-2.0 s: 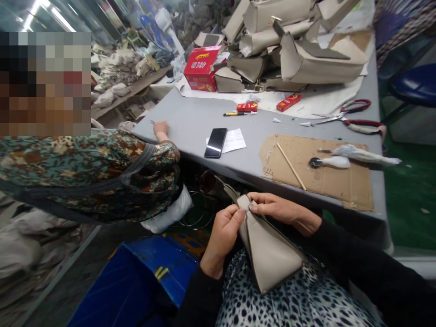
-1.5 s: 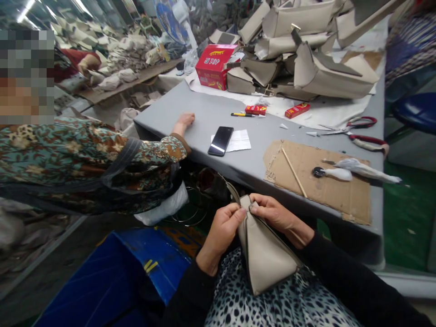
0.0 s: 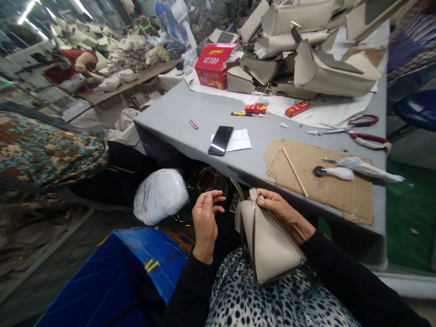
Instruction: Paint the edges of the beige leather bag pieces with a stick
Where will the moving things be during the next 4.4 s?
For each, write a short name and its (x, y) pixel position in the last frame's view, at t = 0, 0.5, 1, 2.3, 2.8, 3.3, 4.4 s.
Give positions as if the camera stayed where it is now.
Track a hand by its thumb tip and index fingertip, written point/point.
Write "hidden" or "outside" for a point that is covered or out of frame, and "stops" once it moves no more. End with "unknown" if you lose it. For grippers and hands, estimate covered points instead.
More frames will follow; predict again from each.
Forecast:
beige leather bag: (268, 242) (269, 242) (270, 242) (240, 229) (239, 229) (227, 215) (226, 211)
left hand: (212, 194)/(219, 195) (229, 204)/(233, 198) (220, 206)/(221, 198) (192, 198)/(193, 197) unknown
right hand: (257, 203)/(256, 202) (258, 206)/(255, 204) (254, 212)/(249, 208) (222, 249)/(216, 249) (212, 255)/(209, 259) (206, 275)/(209, 274) unknown

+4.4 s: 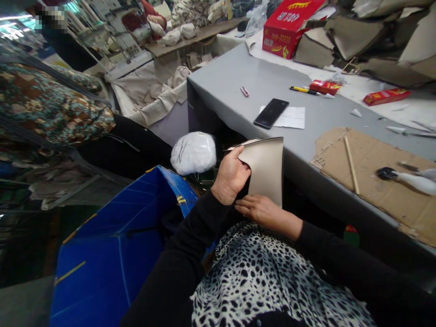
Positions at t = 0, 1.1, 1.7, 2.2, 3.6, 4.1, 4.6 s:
beige leather bag: (262, 173) (286, 207) (293, 214) (287, 209) hidden hidden hidden
thin wooden stick: (352, 164) (352, 164) (352, 164) (352, 164) outside outside outside
left hand: (245, 145)/(253, 143) (253, 195)/(260, 188) (260, 196)/(268, 192) (266, 187)/(266, 191) unknown

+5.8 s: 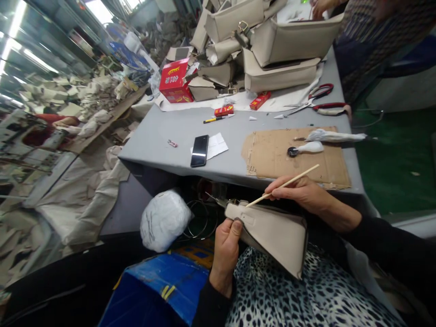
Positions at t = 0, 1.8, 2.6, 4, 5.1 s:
beige leather bag: (272, 236) (267, 243) (265, 230) (273, 227) (272, 230)
thin wooden stick: (282, 186) (285, 218) (339, 156) (307, 184) (293, 183)
left hand: (238, 220)/(246, 228) (233, 219)/(238, 220) (239, 212)/(240, 219) (246, 204)/(252, 211) (245, 207)/(254, 209)
right hand: (270, 196)/(266, 194) (277, 227)/(266, 231) (316, 153)/(312, 152) (286, 189)/(281, 188) (277, 190)/(273, 190)

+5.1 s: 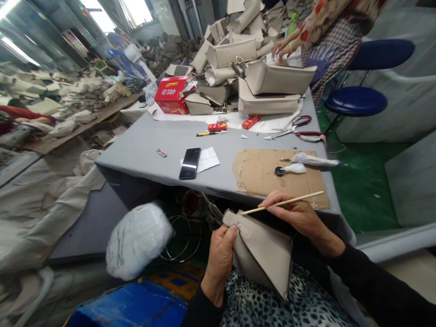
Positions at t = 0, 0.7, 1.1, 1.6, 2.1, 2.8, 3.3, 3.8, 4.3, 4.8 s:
beige leather bag: (262, 252) (259, 247) (258, 247) (259, 248) (262, 250) (262, 251) (262, 251) (261, 251) (258, 251) (250, 250)
thin wooden stick: (283, 203) (328, 181) (315, 178) (318, 180) (282, 204) (276, 209) (274, 209) (273, 208) (260, 187) (262, 174)
left hand: (236, 226)/(244, 228) (233, 223)/(237, 231) (232, 223)/(237, 231) (233, 223)/(238, 232) (235, 224)/(241, 228) (235, 225)/(242, 228) (235, 225)/(241, 226) (234, 226)/(241, 226) (229, 227)/(236, 230) (221, 227)/(228, 230)
right hand: (268, 209)/(263, 208) (305, 177)/(301, 176) (297, 175)/(294, 174) (300, 176)/(298, 175) (271, 207)/(270, 206) (264, 214)/(263, 214) (264, 213)/(262, 214) (263, 212)/(263, 213) (261, 186)/(249, 179) (263, 176)/(255, 172)

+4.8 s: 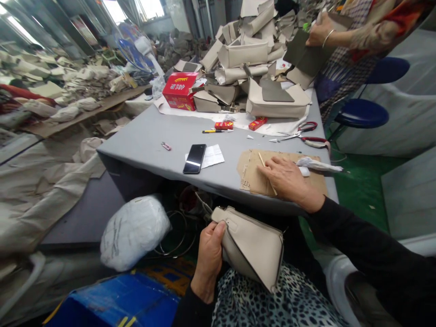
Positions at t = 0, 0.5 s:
beige leather bag: (252, 245) (241, 267)
right hand: (268, 175)/(260, 171) (231, 213)/(224, 216)

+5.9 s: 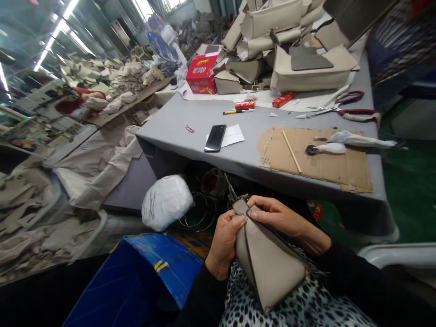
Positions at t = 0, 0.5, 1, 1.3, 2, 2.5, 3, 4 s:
left hand: (248, 217)/(251, 212) (242, 216)/(245, 213) (242, 216)/(245, 213) (242, 216)/(245, 213) (242, 218)/(245, 214) (243, 218)/(245, 214) (242, 218)/(245, 216) (235, 224)/(240, 218)
right hand: (249, 215)/(251, 217) (241, 213)/(245, 215) (241, 213)/(245, 215) (241, 213)/(245, 215) (242, 214)/(246, 216) (242, 214)/(246, 216) (243, 214)/(246, 215) (237, 220)/(240, 218)

